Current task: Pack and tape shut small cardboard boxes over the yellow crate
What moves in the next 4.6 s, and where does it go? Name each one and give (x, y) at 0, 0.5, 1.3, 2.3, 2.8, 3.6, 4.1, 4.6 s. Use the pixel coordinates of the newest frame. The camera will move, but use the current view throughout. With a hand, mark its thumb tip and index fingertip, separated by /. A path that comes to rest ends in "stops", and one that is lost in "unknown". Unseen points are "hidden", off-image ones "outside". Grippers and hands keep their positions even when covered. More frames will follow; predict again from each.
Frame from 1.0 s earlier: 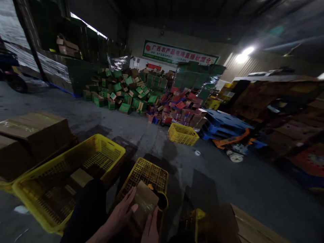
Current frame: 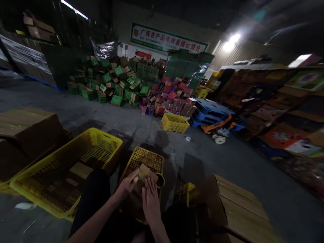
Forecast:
left hand: (137, 178)/(140, 170) (136, 178)/(139, 170) (133, 175)/(138, 173) (135, 172)/(138, 169) (136, 170)/(141, 171) (142, 184)/(146, 174) (142, 179)/(146, 170) (139, 201)/(145, 190)
right hand: (143, 190)/(144, 179) (141, 180)/(140, 171) (136, 179)/(134, 169) (140, 173)/(136, 173) (143, 168)/(140, 170) (147, 174)/(147, 166) (147, 194)/(148, 181) (148, 199)/(145, 189)

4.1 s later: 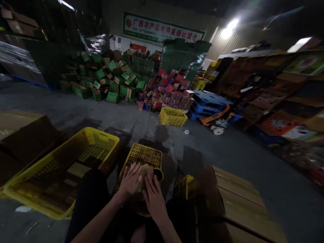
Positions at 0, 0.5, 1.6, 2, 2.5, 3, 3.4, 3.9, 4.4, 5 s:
left hand: (139, 175)/(142, 166) (136, 198)/(141, 186) (132, 199)/(139, 188) (133, 198)/(141, 186) (132, 200)/(141, 188) (134, 197)/(142, 188) (137, 192)/(141, 189) (136, 192)/(139, 192) (135, 192)/(136, 195) (133, 192)/(138, 188)
right hand: (144, 190)/(145, 177) (146, 195)/(142, 185) (146, 167)/(143, 166) (145, 181)/(145, 168) (148, 189)/(148, 177) (147, 195)/(142, 186) (148, 195)/(143, 190) (146, 194)/(140, 187) (142, 173)/(140, 169) (140, 183)/(138, 171)

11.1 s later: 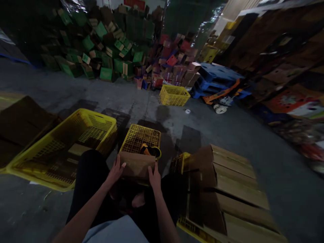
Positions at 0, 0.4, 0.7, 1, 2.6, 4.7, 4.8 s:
right hand: (150, 166)/(156, 162) (149, 167)/(153, 160) (140, 172)/(140, 162) (137, 178)/(134, 168) (138, 167)/(138, 160) unknown

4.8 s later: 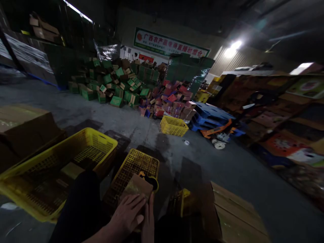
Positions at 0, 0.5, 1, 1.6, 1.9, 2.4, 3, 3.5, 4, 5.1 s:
left hand: (139, 214)/(146, 200) (135, 207)/(142, 193) (134, 203)/(142, 192) (127, 206)/(136, 194) (126, 215)/(133, 200) (124, 213)/(130, 204) (121, 210)/(129, 190) (123, 212)/(130, 194) (124, 211)/(130, 195) (129, 214)/(136, 194)
right hand: (146, 206)/(151, 194) (142, 215)/(149, 203) (140, 203)/(145, 190) (132, 214)/(142, 196) (131, 218)/(136, 201) (130, 207)/(132, 192) (124, 210)/(126, 194) (129, 205)/(126, 197) (130, 193)/(131, 182) (136, 206)/(138, 192)

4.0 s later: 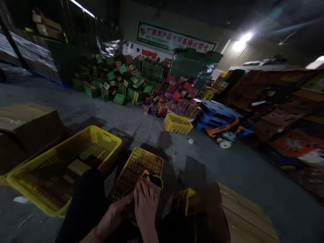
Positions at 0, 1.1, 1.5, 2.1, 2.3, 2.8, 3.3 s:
left hand: (130, 211)/(136, 196) (135, 214)/(142, 195) (137, 206)/(145, 190) (139, 214)/(143, 192) (135, 205)/(142, 192) (143, 223)/(144, 193) (146, 222)/(146, 192)
right hand: (136, 193)/(137, 182) (142, 206)/(144, 193) (142, 204)/(144, 191) (147, 206)/(151, 194) (139, 201)/(142, 191) (154, 196)/(160, 186) (155, 191)/(155, 183)

